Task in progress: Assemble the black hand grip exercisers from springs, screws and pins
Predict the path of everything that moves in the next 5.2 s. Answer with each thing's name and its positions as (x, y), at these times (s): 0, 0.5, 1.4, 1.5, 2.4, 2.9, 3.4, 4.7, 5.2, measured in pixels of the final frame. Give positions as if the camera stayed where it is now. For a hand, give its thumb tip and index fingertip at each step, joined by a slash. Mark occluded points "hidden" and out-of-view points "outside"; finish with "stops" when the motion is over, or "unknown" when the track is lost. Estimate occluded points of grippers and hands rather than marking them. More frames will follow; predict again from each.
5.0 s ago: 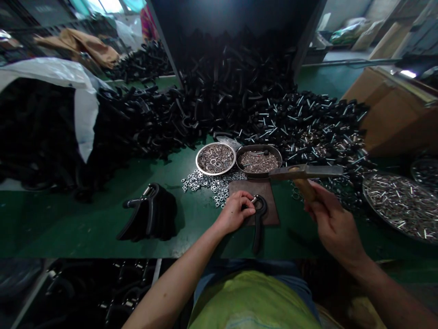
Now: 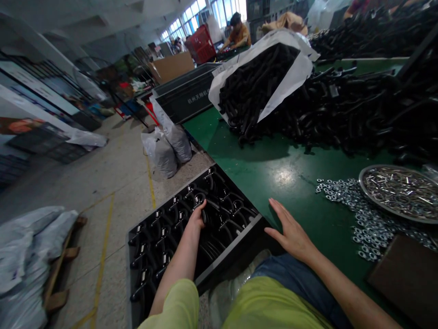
black slotted grip handle: hidden hidden hidden hidden outside (362, 203) (361, 220) outside outside
left hand: (207, 201)/(214, 205) (209, 199)/(200, 200) (432, 159)/(426, 156) outside outside (383, 205)/(375, 194) (359, 223)/(367, 220) outside outside
right hand: (268, 228)/(270, 201) (271, 229)/(270, 205) outside/(412, 289) outside unknown

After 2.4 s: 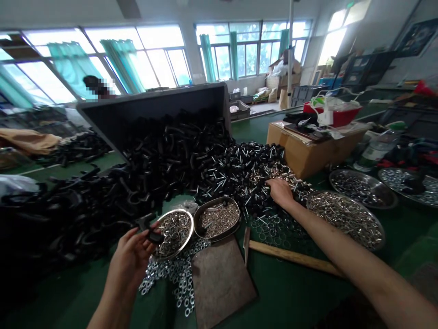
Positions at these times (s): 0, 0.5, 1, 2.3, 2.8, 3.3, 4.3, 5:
black slotted grip handle: (148, 229) (111, 319) (161, 291) outside outside outside (210, 314) outside
small metal spring: hidden hidden hidden (206, 308) (209, 304) (219, 308) (213, 287) (194, 294)
left hand: (149, 233)/(142, 226) (126, 299)/(125, 288) (160, 299)/(166, 284) outside/(203, 321) (225, 315)/(221, 315) outside (218, 306)/(226, 310) (187, 294)/(190, 304)
right hand: (270, 186)/(265, 184) (280, 180)/(279, 177) (269, 179)/(269, 175) (205, 316)/(204, 301) (210, 311)/(201, 306) (245, 245)/(244, 246) (219, 286)/(215, 293) (227, 256)/(223, 252)

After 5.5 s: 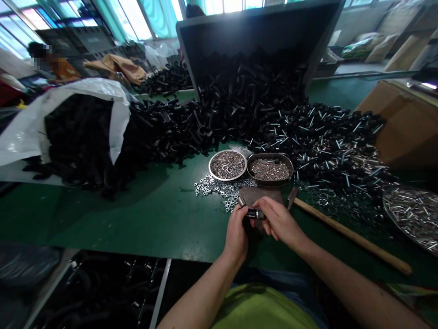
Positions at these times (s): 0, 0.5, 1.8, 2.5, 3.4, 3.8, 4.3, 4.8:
black slotted grip handle: (249, 218) (246, 216) (251, 217) (252, 217) (251, 217) (252, 218) (242, 204) (246, 220)
small metal spring: (242, 202) (237, 201) (256, 205) (257, 204) (258, 204) (259, 204) (253, 197) (247, 195)
left hand: (246, 207)/(248, 212) (241, 207)/(245, 212) (257, 229)/(249, 210) (257, 229)/(250, 209) (254, 226)/(251, 210) (256, 230)/(256, 205) (247, 206)/(242, 196) (236, 201)/(246, 206)
right hand: (259, 206)/(253, 208) (257, 211)/(250, 208) (219, 172)/(217, 174) (218, 167)/(216, 165) (250, 206)/(253, 211) (274, 171)/(273, 172) (275, 167)/(273, 166) (256, 205)/(254, 207)

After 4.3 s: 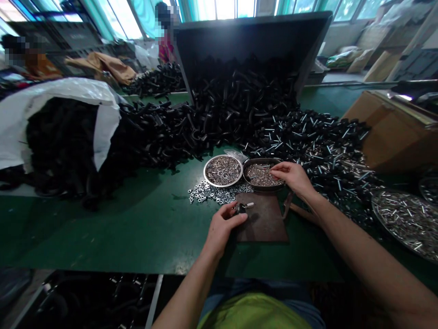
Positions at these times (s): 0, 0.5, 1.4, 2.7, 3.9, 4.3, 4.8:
black slotted grip handle: (239, 212) (244, 229) (253, 228) (253, 225) (252, 232) (244, 227) (245, 217)
small metal spring: (250, 205) (245, 203) (261, 212) (262, 214) (256, 210) (241, 206) (248, 202)
left hand: (245, 215)/(239, 204) (233, 210)/(243, 214) (258, 241)/(256, 215) (258, 240)/(250, 218) (252, 220)/(253, 219) (242, 212)/(245, 224) (245, 218)/(246, 213)
right hand: (271, 173)/(269, 172) (254, 214)/(252, 215) (271, 218)/(265, 214) (297, 224)/(290, 209) (258, 221)/(257, 218) (255, 221)/(256, 220) (264, 220)/(262, 218)

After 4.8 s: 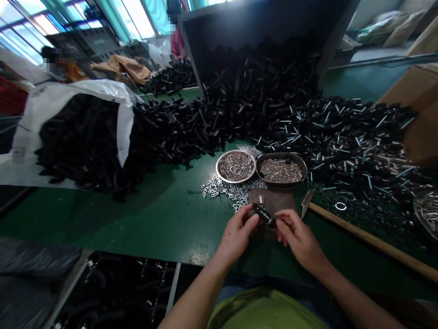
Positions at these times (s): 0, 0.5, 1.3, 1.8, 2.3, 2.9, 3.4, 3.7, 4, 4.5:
black slotted grip handle: (259, 216) (254, 221) (255, 237) (284, 232) (282, 230) (281, 255) (272, 257) (274, 253) (274, 257) (281, 250)
black hooked grip handle: hidden hidden hidden hidden (190, 166) (252, 236) (252, 238) (255, 240) (255, 242) (264, 238)
small metal spring: (261, 200) (265, 215) (270, 209) (277, 203) (277, 202) (274, 214) (269, 217) (270, 221) (271, 220) (275, 220)
screw with black knob: (270, 220) (261, 228) (274, 225) hidden hidden (295, 234) (282, 230) hidden hidden hidden
left hand: (259, 217)/(259, 211) (255, 220)/(251, 224) (260, 226)/(262, 220) (180, 158)/(183, 148) (176, 165)/(183, 166) (282, 244)/(257, 216) (277, 238)/(261, 216) (276, 247)/(259, 204) (279, 248)/(259, 210) (286, 249)/(271, 213)
right hand: (279, 219)/(277, 217) (287, 222)/(283, 214) (268, 223)/(262, 215) (274, 214)/(272, 215) (282, 206)/(277, 211) (278, 224)/(274, 230) (280, 234)/(274, 228) (268, 225)/(264, 235) (266, 225)/(264, 230) (271, 224)/(273, 231)

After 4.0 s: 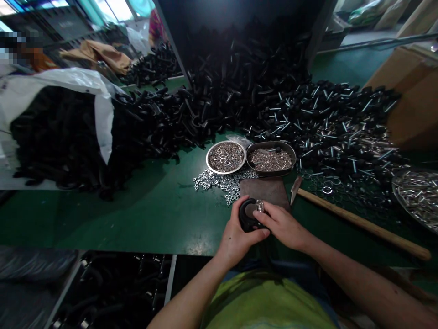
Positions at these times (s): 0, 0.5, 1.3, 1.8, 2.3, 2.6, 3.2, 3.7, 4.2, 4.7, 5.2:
wooden-handled hammer: (352, 218) (352, 218) (352, 218) (352, 218) (352, 218) (352, 218) (349, 218) (337, 212) (329, 226) (315, 236) (352, 214)
black slotted grip handle: (264, 241) (271, 235) (266, 228) (266, 228) (266, 228) (266, 228) (266, 229) (268, 230) (266, 229) (264, 228) (245, 217)
black hooked grip handle: (245, 228) (255, 224) (247, 218) (247, 218) (247, 218) (247, 218) (247, 222) (247, 216) (246, 218) (247, 216) (264, 221)
small metal spring: (260, 207) (265, 207) (261, 201) (261, 201) (261, 201) (261, 202) (262, 202) (262, 200) (261, 202) (258, 199) (257, 197)
screw with black knob: hidden hidden (273, 213) (273, 213) (273, 213) (274, 214) (275, 214) (276, 215) (275, 215) (259, 208) (243, 201)
left hand: (267, 232)/(248, 198) (274, 232)/(260, 200) (215, 152)/(217, 152) (215, 153)/(218, 152) (215, 153)/(218, 153) (213, 145)/(217, 142) (253, 208)/(261, 201) (265, 219)/(268, 216) (255, 221)/(251, 210) (248, 223)/(250, 213) (266, 224)/(264, 213)
right hand: (254, 212)/(253, 217) (260, 211)/(263, 218) (223, 148)/(225, 149) (242, 158)/(240, 159) (265, 191)/(261, 190) (261, 194)/(257, 197) (306, 200)/(304, 194) (310, 198)/(304, 189) (321, 220)/(311, 215) (291, 225)/(282, 210) (300, 175)/(297, 174)

